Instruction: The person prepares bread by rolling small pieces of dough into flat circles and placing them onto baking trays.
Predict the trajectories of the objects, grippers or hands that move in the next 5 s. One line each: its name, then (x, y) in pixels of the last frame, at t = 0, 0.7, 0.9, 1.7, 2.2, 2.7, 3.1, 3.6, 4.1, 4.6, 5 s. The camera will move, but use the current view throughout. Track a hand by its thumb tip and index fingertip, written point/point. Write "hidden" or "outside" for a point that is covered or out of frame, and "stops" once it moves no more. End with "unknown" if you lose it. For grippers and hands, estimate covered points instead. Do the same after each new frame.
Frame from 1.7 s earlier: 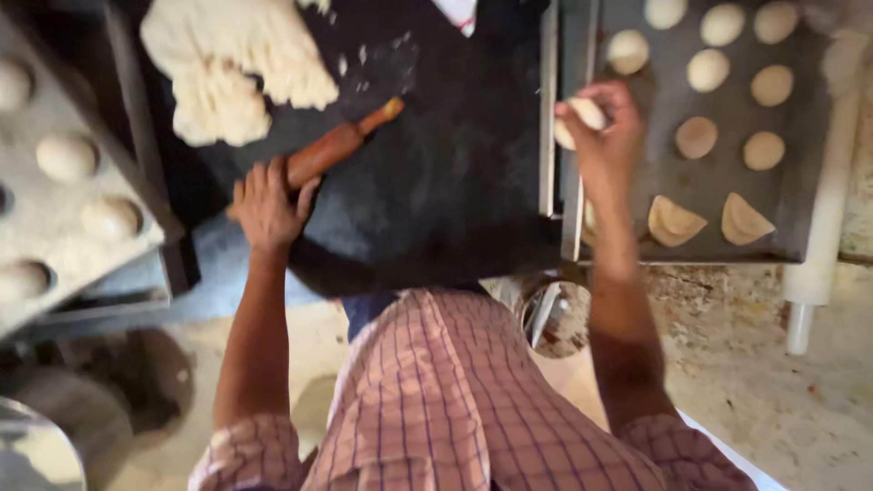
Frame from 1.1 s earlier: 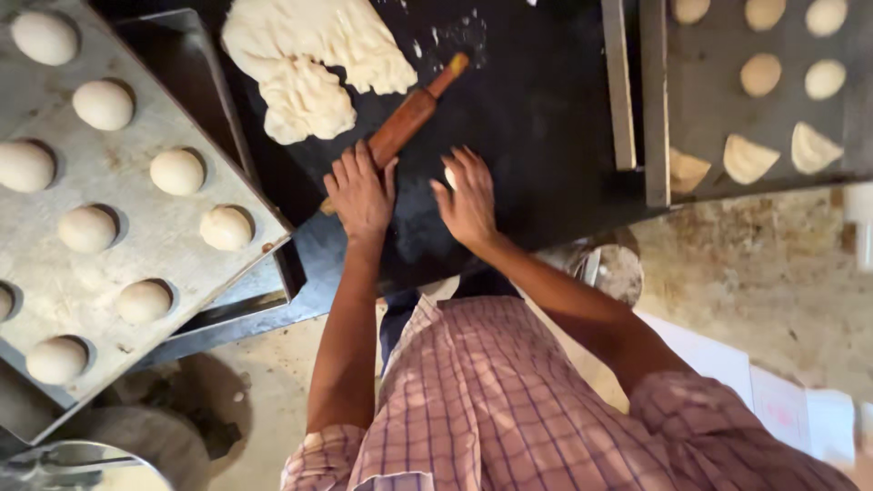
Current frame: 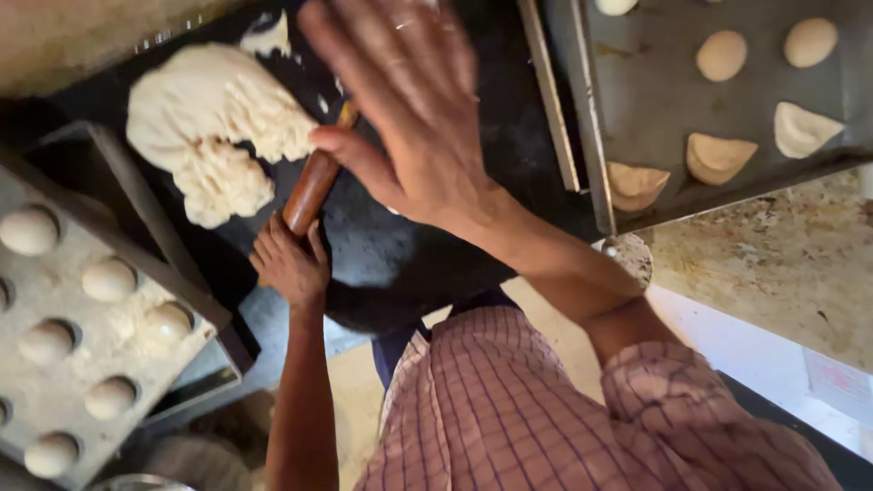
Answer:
wooden rolling pin: (310, 192) (309, 187) (311, 189) (301, 192) (304, 194) (303, 189) (311, 185) (373, 193) (379, 197) (382, 197) (387, 233)
small piece of dough: (396, 167) (408, 158) (395, 208) (410, 170) (404, 192) (387, 191) (407, 184) (399, 195) stops
left hand: (315, 222)/(273, 213) (313, 219)/(271, 207) (317, 217)/(276, 205) (308, 226)/(264, 215) (309, 224)/(268, 214) (311, 220)/(269, 208) (316, 218)/(275, 204) (360, 210)/(327, 182) (365, 199)/(331, 176) (369, 205)/(343, 182) (377, 249)/(361, 221)
right hand: (334, 164)/(337, 81) (385, 164)/(390, 154) (369, 218)/(373, 203) (370, 122)/(380, 58) (391, 210)/(397, 168) (325, 190)/(345, 111) (391, 242)/(394, 175) (423, 157)/(425, 147) (427, 149)/(440, 159) (428, 148)/(440, 156) (439, 210)/(445, 214)

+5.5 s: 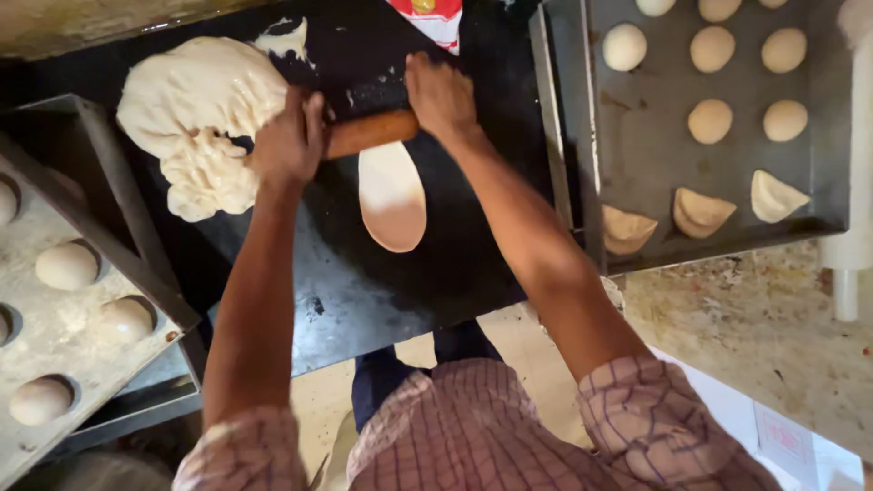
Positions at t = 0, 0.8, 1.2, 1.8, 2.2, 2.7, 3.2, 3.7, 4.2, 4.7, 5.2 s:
wooden rolling pin: (360, 135) (293, 198) (275, 196) (260, 186) (260, 186) (260, 184) (271, 184) (278, 188) (300, 177) (299, 191) (287, 183)
small piece of dough: (391, 194) (399, 187) (528, 204) (619, 131) (604, 127) (612, 119) stops
small piece of dough: (709, 121) (709, 121) (709, 121) (709, 121) (709, 121) (709, 121) (437, 152) (415, 163) (415, 163) (415, 163) (411, 169)
left hand: (325, 127)/(310, 116) (296, 227)/(259, 210) (280, 224)/(242, 212) (266, 222)/(229, 211) (267, 217)/(228, 209) (265, 217)/(228, 206) (275, 214)/(233, 196) (281, 220)/(239, 202) (291, 225)/(263, 209) (297, 220)/(260, 197) (288, 216)/(247, 197)
right hand: (413, 83)/(420, 89) (387, 172)/(397, 157) (521, 185)/(524, 167) (609, 119)/(611, 102) (596, 137)/(587, 115) (681, 84)/(682, 77) (434, 163)/(449, 137) (285, 35)/(282, 1) (199, 195)/(201, 134) (363, 119)/(358, 110) (386, 174)/(393, 153)

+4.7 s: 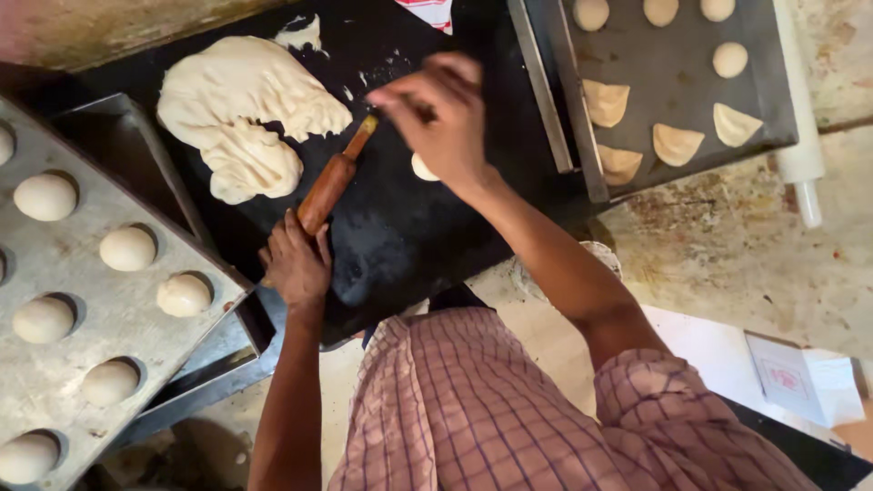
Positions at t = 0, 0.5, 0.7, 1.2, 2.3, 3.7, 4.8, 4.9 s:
wooden rolling pin: (322, 198) (311, 191) (312, 196) (299, 188) (298, 196) (295, 195) (398, 144) (391, 138)
small piece of dough: (430, 164) (422, 166) (388, 143) (397, 125) (416, 162) (404, 163) (420, 147) (420, 147)
left hand: (324, 226)/(287, 208) (316, 223)/(276, 208) (317, 227)/(275, 213) (309, 217)/(265, 204) (301, 222)/(260, 208) (300, 225)/(258, 211) (382, 134)/(351, 129) (374, 108)/(352, 117)
right hand: (391, 115)/(384, 108) (401, 173)/(405, 153) (367, 147)/(377, 142) (379, 126)/(387, 124) (393, 118)/(387, 100) (344, 142)/(363, 78) (435, 91)/(445, 101) (426, 69)/(437, 80)

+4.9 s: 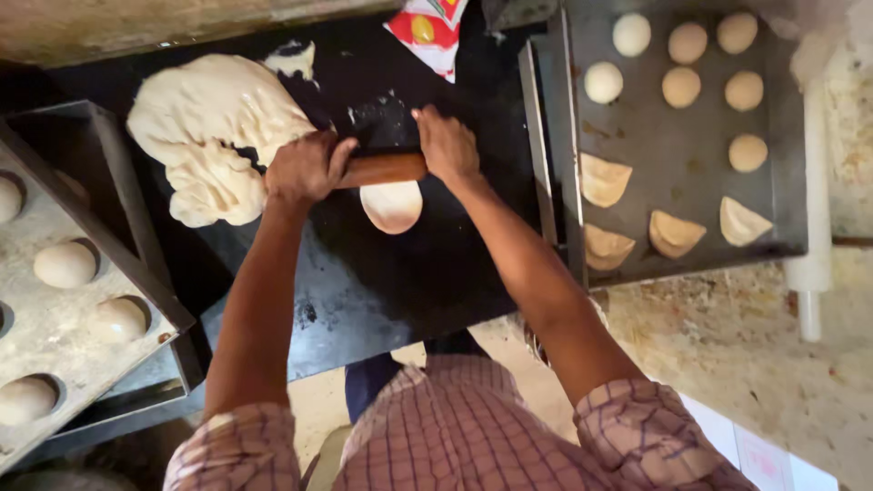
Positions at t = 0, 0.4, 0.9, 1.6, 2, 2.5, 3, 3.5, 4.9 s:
wooden rolling pin: (371, 170) (375, 230) (356, 161) (354, 134) (325, 234) (286, 229) (271, 243) (269, 241) (277, 210)
small piece of dough: (391, 199) (391, 199) (391, 199) (391, 199) (391, 199) (397, 213) (667, 172) (667, 158) (670, 131)
small piece of dough: (746, 153) (746, 153) (746, 153) (746, 153) (746, 153) (746, 153) (746, 153) (746, 153) (415, 193)
left hand: (355, 141)/(335, 144) (369, 247)/(346, 214) (320, 132)/(305, 144) (314, 136)/(293, 122) (320, 264)/(296, 239) (287, 261)/(252, 247) (270, 277)/(233, 262) (269, 275)/(233, 264) (281, 239)/(240, 224)
right hand: (416, 108)/(428, 119) (424, 202)/(433, 204) (391, 91)/(404, 105) (390, 63)/(402, 83) (406, 156)/(409, 139) (383, 186)/(390, 179) (635, 159)/(645, 148) (654, 144)/(663, 135) (414, 181)/(422, 161)

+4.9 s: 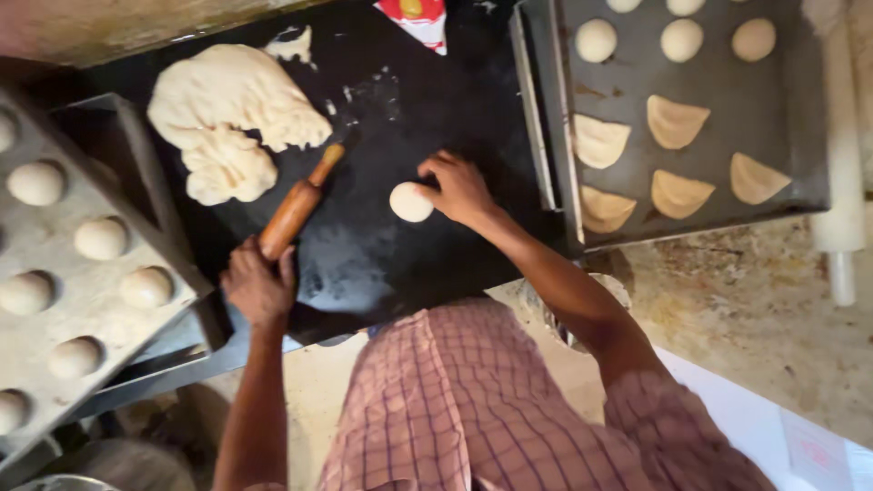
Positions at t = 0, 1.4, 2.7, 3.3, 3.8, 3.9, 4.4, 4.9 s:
wooden rolling pin: (286, 222) (311, 220) (297, 225) (301, 225) (299, 229) (292, 228) (292, 229) (284, 223)
small piece of dough: (412, 202) (425, 193) (371, 229) (376, 212) (376, 212) (376, 174) (399, 190) (381, 189)
left hand: (291, 250)/(253, 237) (309, 248)/(273, 231) (298, 255)/(261, 241) (300, 251)/(262, 238) (297, 255)/(258, 240) (295, 259)/(256, 244) (288, 254)/(251, 242) (285, 253)/(245, 239)
right hand: (415, 189)/(423, 170) (400, 195)/(417, 158) (346, 237)/(353, 227) (377, 171)/(426, 66) (351, 205)/(356, 199) (357, 180)/(364, 178) (370, 181)/(381, 179) (321, 147)/(347, 89)

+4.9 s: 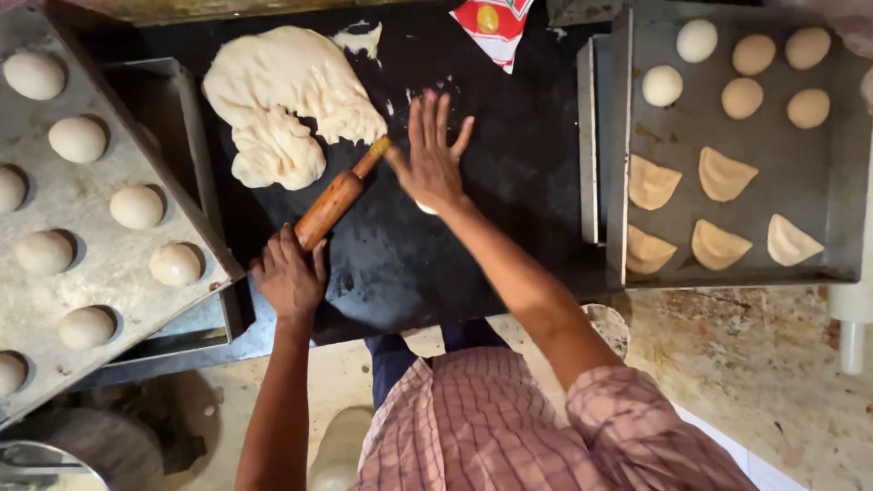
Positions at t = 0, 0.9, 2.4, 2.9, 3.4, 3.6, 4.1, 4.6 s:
wooden rolling pin: (325, 213) (410, 161) (406, 268) (430, 202) (437, 198) (435, 230) (442, 172) (351, 196)
small piece of dough: (432, 195) (443, 194) (451, 193) (452, 177) (452, 177) (452, 177) (452, 177) (450, 192)
left hand: (321, 243)/(284, 224) (400, 186)/(373, 152) (389, 287)/(376, 255) (416, 223)/(396, 189) (423, 212)/(398, 182) (418, 244)/(407, 210) (423, 183)/(398, 154) (347, 229)/(319, 219)
right hand: (381, 145)/(417, 92) (448, 174)/(449, 180) (446, 171)/(451, 163) (478, 153)/(488, 164) (495, 165)/(504, 169) (488, 211)/(495, 221) (500, 134)/(502, 134) (446, 158)/(456, 147)

